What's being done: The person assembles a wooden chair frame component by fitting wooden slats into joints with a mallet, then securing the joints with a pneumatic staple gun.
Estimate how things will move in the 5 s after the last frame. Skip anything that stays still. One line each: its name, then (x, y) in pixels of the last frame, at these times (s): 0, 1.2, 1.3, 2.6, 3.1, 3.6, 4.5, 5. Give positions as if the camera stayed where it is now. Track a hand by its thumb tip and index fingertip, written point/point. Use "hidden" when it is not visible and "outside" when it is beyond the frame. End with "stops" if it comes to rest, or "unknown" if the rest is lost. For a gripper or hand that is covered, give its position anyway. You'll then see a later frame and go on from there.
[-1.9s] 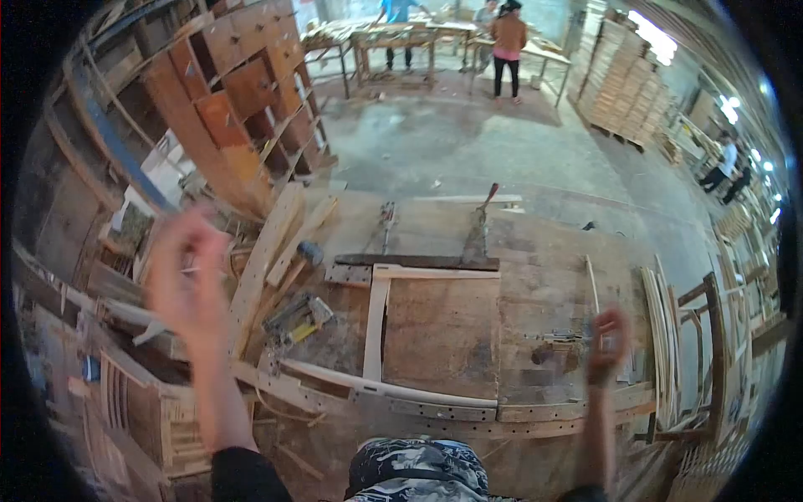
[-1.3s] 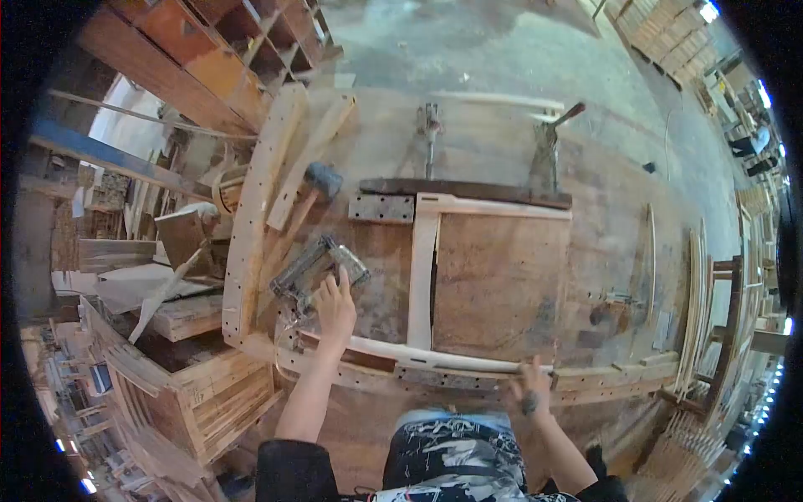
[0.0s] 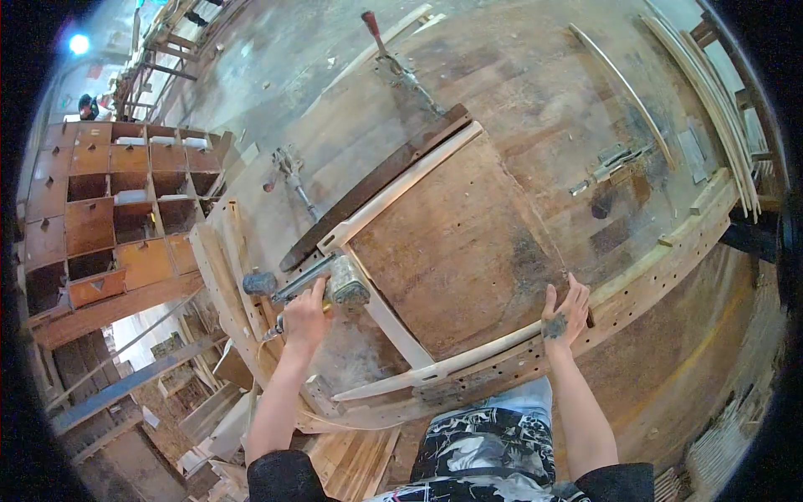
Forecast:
pneumatic staple gun: (326, 282) (387, 367) (390, 367) hidden hidden (467, 331) (447, 337) (472, 289)
thin wooden slat: hidden hidden hidden (746, 109) (714, 106) (673, 105) (554, 191) (554, 195)
left hand: (329, 310)/(322, 278) (398, 372)/(388, 373) (401, 375)/(391, 375) unknown

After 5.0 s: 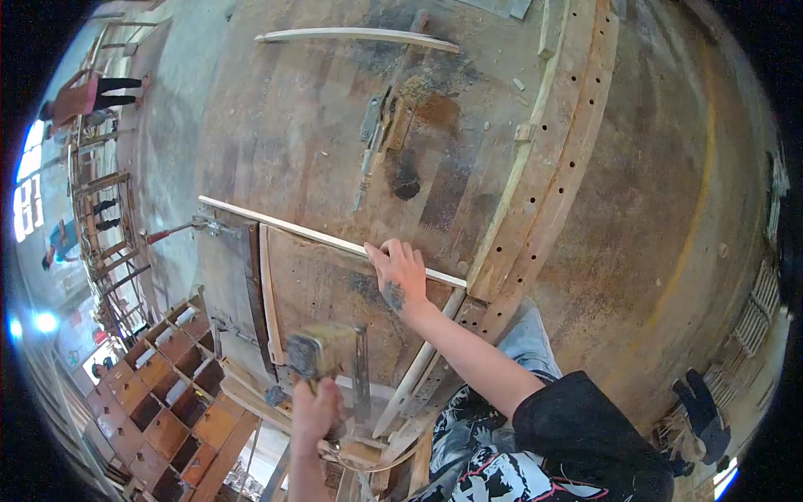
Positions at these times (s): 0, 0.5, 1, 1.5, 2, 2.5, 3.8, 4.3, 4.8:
pneumatic staple gun: (326, 361) (441, 250) (449, 254) (267, 176) (248, 188) (255, 190) (340, 416) stops
thin wooden slat: (333, 241) (370, 219) (381, 217) (338, 213) (299, 198) (298, 200) (270, 259) (271, 246) (272, 255)
left hand: (332, 374)/(338, 395) (468, 237)/(430, 273) (476, 244)/(440, 271) (286, 166)/(262, 199) (254, 178)/(235, 198) (263, 178)/(236, 198) (344, 422)/(328, 422) (199, 376)/(209, 360) (266, 387)/(266, 381)
right hand: (378, 265)/(372, 248) (392, 285)/(386, 286) (404, 286)/(396, 291) (358, 263)/(351, 238) (330, 248)/(310, 228) (330, 250)/(308, 230) (389, 278)/(392, 264) stops

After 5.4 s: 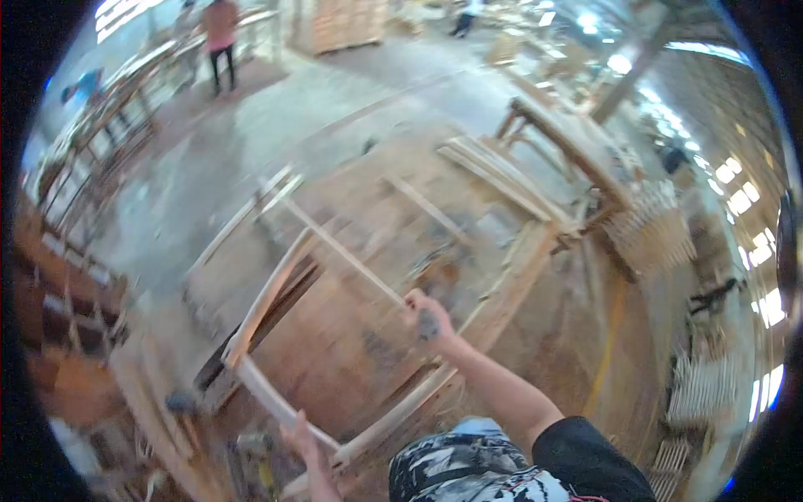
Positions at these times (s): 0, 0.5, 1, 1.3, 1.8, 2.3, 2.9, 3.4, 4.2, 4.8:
wooden chair frame: (276, 404) (457, 276) (526, 300) (545, 306) (514, 284) (521, 287) (502, 304) stops
thin wooden slat: (354, 264) (584, 231) (554, 298) (539, 326) (503, 297) (512, 299) (503, 297) stops
left hand: (302, 412)/(292, 414) (471, 351)/(445, 335) unknown
right hand: (403, 314)/(409, 303) (486, 319)/(479, 310) unknown

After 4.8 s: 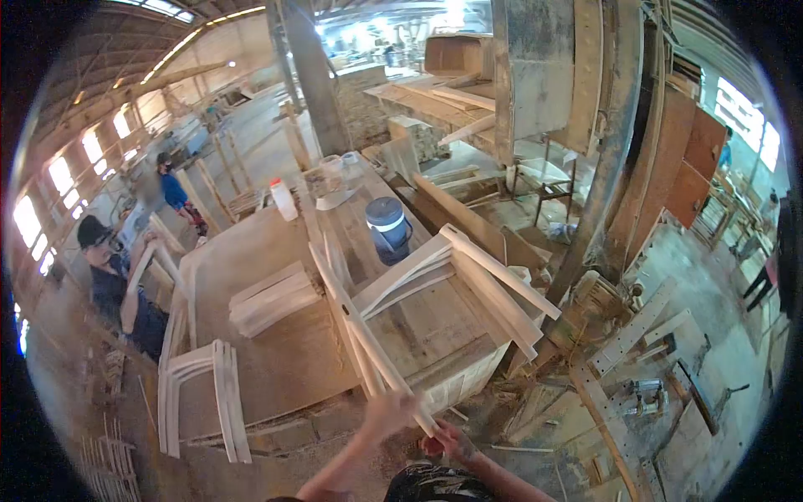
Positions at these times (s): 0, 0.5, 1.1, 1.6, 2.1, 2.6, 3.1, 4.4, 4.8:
wooden chair frame: (401, 272) (420, 265) (591, 397) (698, 465) (707, 423) (687, 415) (679, 417) (666, 422) (666, 422)
rubber mallet with wooden handle: (663, 341) (663, 341) (663, 341) (663, 341) (663, 341) (663, 341) (663, 341) (683, 344) hidden
left hand: (418, 394)/(407, 399) (398, 284)/(391, 269) (538, 391)/(531, 367) (678, 480)/(674, 466) (694, 440)/(688, 432) (676, 432)/(675, 420) (673, 430)/(673, 419) (684, 352)/(679, 343) unknown
right hand: (435, 425)/(422, 424) (429, 424)/(416, 417) outside unknown

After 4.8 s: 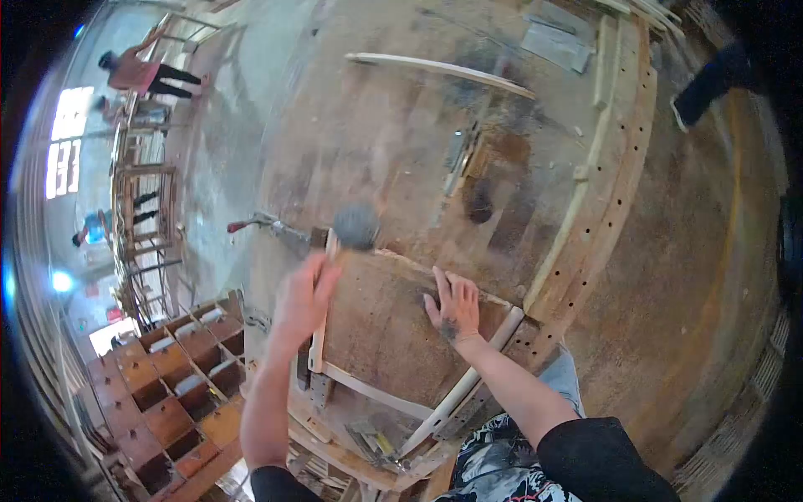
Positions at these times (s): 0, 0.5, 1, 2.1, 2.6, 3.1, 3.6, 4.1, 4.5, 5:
pneumatic staple gun: (374, 442) (374, 442) (374, 442) (374, 442) (374, 442) (374, 442) (374, 442) (356, 432) (400, 431) (399, 431)
rubber mallet with wooden handle: (351, 233) (355, 212) (349, 310) hidden (321, 422) stops
left hand: (329, 270)/(321, 265) (344, 241)/(335, 234) (337, 340)/(328, 334) (232, 303)/(244, 303) (203, 335)/(215, 321) (244, 323)/(231, 313) (315, 405)/(302, 407) (364, 440)/(356, 439) (394, 438)/(395, 446) (396, 437)/(399, 443)

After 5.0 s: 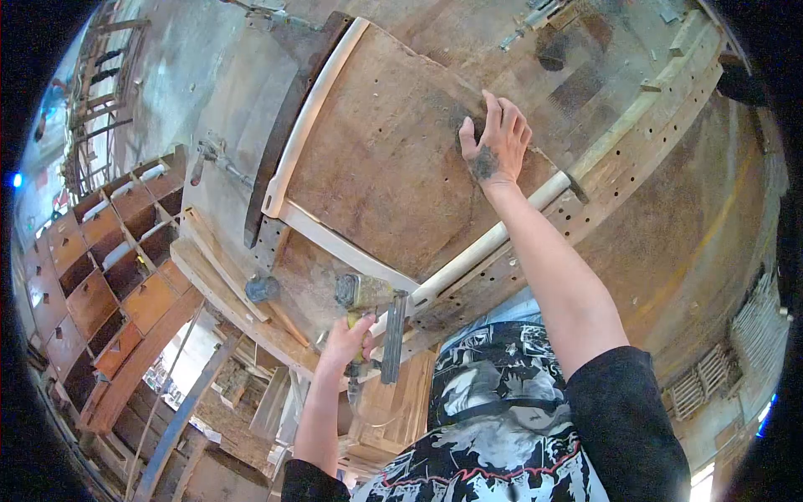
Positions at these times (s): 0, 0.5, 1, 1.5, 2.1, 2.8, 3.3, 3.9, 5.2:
pneumatic staple gun: (370, 310) (371, 309) (349, 302) (282, 247) (282, 248) (290, 241) (380, 222) (407, 200) (398, 251)
left hand: (372, 317)/(373, 326) (371, 317)/(372, 328) (353, 310)/(352, 322) (288, 274)/(270, 249) (289, 277)/(270, 246) (295, 266)/(271, 240) (415, 238)/(383, 243) (434, 215)/(400, 229) (407, 274)/(390, 257)

